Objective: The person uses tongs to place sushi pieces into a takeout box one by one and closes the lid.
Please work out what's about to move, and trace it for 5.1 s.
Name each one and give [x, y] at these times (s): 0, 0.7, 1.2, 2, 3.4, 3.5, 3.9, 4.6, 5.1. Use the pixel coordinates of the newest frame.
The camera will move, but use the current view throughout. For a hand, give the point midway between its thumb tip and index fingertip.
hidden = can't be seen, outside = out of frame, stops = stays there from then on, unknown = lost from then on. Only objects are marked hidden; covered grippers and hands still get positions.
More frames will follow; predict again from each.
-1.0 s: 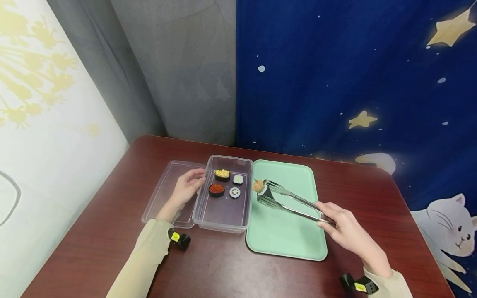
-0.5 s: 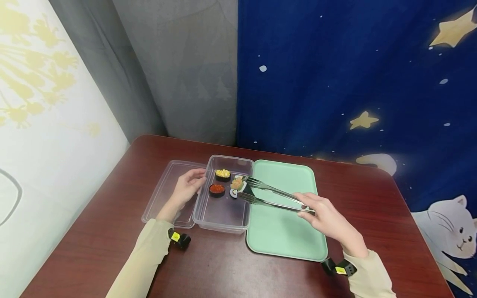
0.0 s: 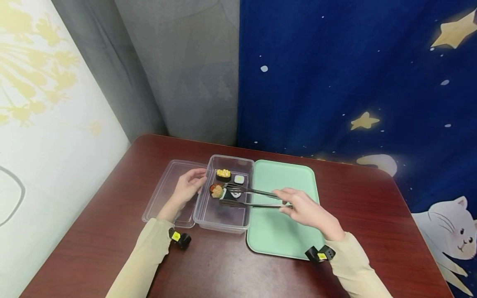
metal tongs: [257, 198] [245, 199] [243, 198] [247, 198] [295, 186] [300, 186] [325, 191] [348, 205] [346, 207]
cone-shaped sushi hand roll: [223, 194] [217, 202] [217, 206] [220, 206] stops
right hand: [272, 202] [260, 199] [257, 197] [259, 195] [307, 197] [312, 199] [335, 206] [347, 218] [348, 222]

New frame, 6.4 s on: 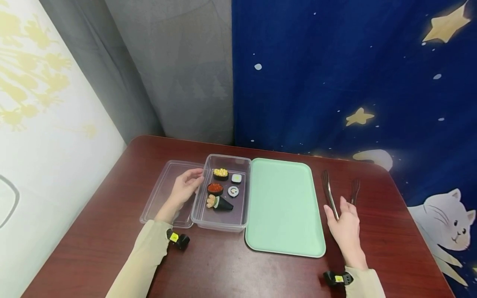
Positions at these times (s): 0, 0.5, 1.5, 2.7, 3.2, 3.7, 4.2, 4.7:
clear plastic lid: [172, 193] [172, 193] [172, 193] [167, 197] [158, 200] [144, 192] [135, 182] [117, 194]
left hand: [198, 175] [187, 176] [143, 194] [132, 200] [122, 204] [108, 200] [100, 195] [90, 190]
right hand: [332, 203] [301, 193] [190, 199] [160, 219] [168, 215] [161, 207] [160, 195] [155, 188]

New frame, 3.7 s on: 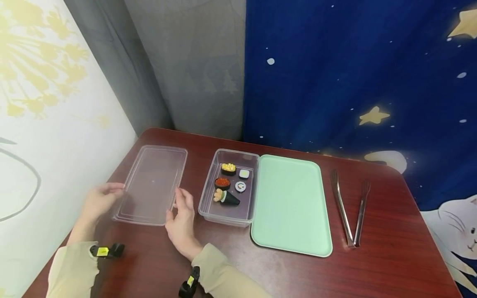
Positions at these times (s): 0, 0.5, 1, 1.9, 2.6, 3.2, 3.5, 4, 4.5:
clear plastic lid: [153, 184] [144, 173] [127, 185] [145, 179] [176, 163] [214, 158] [228, 163] [230, 176] [230, 182]
left hand: [118, 190] [111, 184] [101, 179] [111, 170] [142, 154] [181, 142] [196, 151] [202, 163] [203, 170]
right hand: [169, 199] [168, 187] [163, 180] [175, 165] [208, 153] [245, 151] [256, 156] [257, 172] [253, 177]

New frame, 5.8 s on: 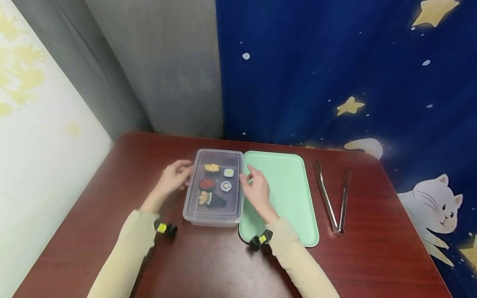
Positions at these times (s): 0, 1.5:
left hand: [188, 165] [184, 217]
right hand: [239, 170] [234, 220]

